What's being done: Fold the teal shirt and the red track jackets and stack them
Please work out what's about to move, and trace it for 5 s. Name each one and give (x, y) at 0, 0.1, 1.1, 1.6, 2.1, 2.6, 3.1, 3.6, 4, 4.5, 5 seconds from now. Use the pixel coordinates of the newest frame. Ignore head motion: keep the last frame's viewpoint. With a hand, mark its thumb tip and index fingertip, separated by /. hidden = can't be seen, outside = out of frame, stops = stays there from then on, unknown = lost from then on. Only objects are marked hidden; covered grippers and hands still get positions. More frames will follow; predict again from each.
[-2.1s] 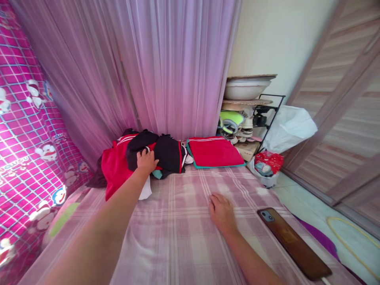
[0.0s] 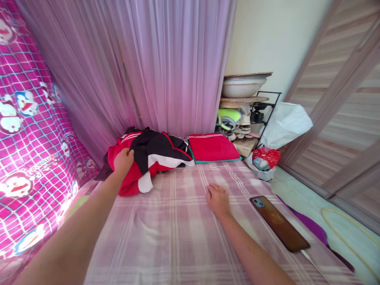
red track jacket with navy sleeves and blue badge: (138, 162) (136, 164) (184, 187) (185, 186) (175, 199) (172, 198) (174, 208) (183, 211) (178, 211) (184, 204) (173, 202)
left hand: (133, 152)/(133, 153) (140, 152)/(140, 152) (153, 184)/(158, 175) (143, 166)/(147, 161) unknown

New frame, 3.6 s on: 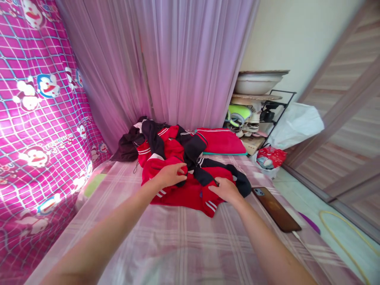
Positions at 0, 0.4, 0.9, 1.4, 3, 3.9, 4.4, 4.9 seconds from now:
red track jacket with navy sleeves and blue badge: (191, 188) (187, 188) (192, 183) (186, 175) (193, 190) (194, 187) (192, 185) (191, 185)
left hand: (182, 174)/(184, 164) (163, 184)/(163, 182) (178, 204)/(178, 199) (160, 121)/(153, 120) (173, 212)/(176, 212) unknown
right hand: (211, 186)/(212, 186) (209, 187)/(208, 184) (200, 202)/(197, 200) (211, 133)/(209, 130) (204, 205)/(200, 195) (205, 205)/(201, 194) (202, 206)/(195, 196) (196, 204)/(192, 199)

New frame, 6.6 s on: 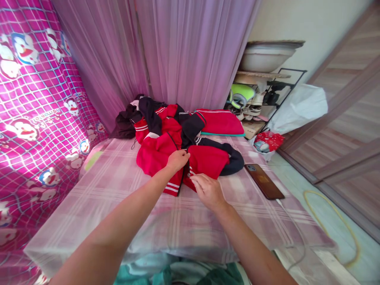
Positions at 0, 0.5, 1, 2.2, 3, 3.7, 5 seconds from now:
left hand: (189, 155)/(186, 161) (190, 179)/(186, 184) (189, 179)/(185, 185) (165, 195)/(164, 189) (176, 189)/(177, 189) (181, 187)/(181, 188) (181, 186)/(181, 184)
right hand: (194, 180)/(187, 180) (193, 188)/(187, 185) (187, 185)/(184, 187) (193, 186)/(195, 189) (192, 189)/(194, 191) (188, 191)/(192, 197) (190, 187)/(192, 191)

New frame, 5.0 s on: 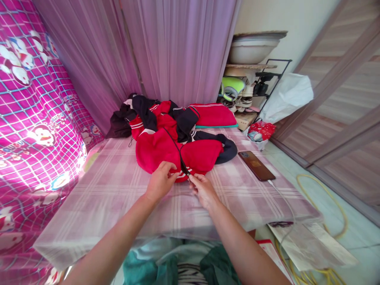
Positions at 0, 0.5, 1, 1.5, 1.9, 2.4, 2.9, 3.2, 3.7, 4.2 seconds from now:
left hand: (179, 176)/(179, 175) (181, 174)/(182, 180) (174, 168)/(169, 174) (172, 167)/(166, 176) (171, 167)/(166, 176) (171, 168)/(169, 174) (171, 173)/(168, 177) (168, 175)/(166, 178) (162, 177)/(162, 180) (161, 178)/(161, 179)
right hand: (187, 175)/(190, 180) (183, 174)/(187, 181) (179, 176)/(178, 172) (173, 175)/(173, 174) (172, 171)/(171, 169) (173, 175)/(173, 174) (172, 175)/(172, 173) (171, 177)/(167, 171) (169, 178)/(165, 176) (167, 179)/(164, 178)

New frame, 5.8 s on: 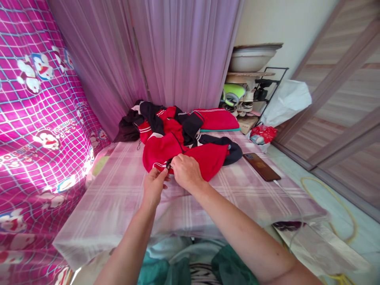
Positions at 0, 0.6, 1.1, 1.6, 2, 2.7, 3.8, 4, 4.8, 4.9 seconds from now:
red track jacket with navy sleeves and blue badge: (187, 154) (185, 160) (164, 166) (167, 171) (171, 177) (171, 177) (176, 168) (173, 170) (177, 174) (178, 173)
left hand: (169, 168)/(165, 173) (154, 160)/(153, 156) (91, 153)/(86, 155) (132, 147)/(127, 140) (181, 146)/(180, 146) (182, 145)/(180, 140) (177, 153)/(178, 150) (174, 164)/(175, 156) (178, 167)/(176, 156) (178, 167)/(176, 156)
right hand: (174, 163)/(173, 164) (191, 142)/(189, 144) (211, 136)/(210, 138) (203, 156)/(202, 159) (207, 169)/(204, 172) (201, 154)/(203, 156) (228, 155)/(227, 152) (251, 151)/(248, 150) (216, 144)/(216, 147) (215, 142)/(215, 145)

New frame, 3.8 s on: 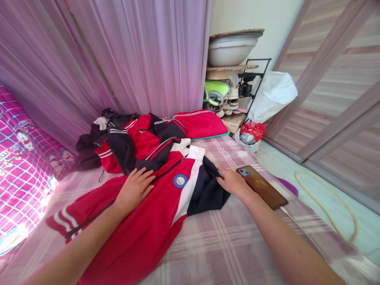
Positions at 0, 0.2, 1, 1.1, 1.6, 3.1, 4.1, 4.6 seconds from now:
red track jacket with navy sleeves and blue badge: (151, 207) (147, 212) (156, 212) (157, 211) (158, 213) (157, 215) (156, 205) (160, 186)
left hand: (153, 184)/(156, 176) (150, 197)/(152, 184) (156, 201)/(154, 184) (156, 201)/(154, 183) (156, 202)/(155, 183) (156, 202)/(155, 184) (130, 166)/(130, 165) unknown
right hand: (220, 176)/(218, 168) (247, 170)/(244, 167) (203, 159)/(204, 162) (201, 157)/(202, 160) (190, 163)/(191, 163) (202, 154)/(201, 154) (190, 142)/(190, 141) (193, 131)/(195, 127)

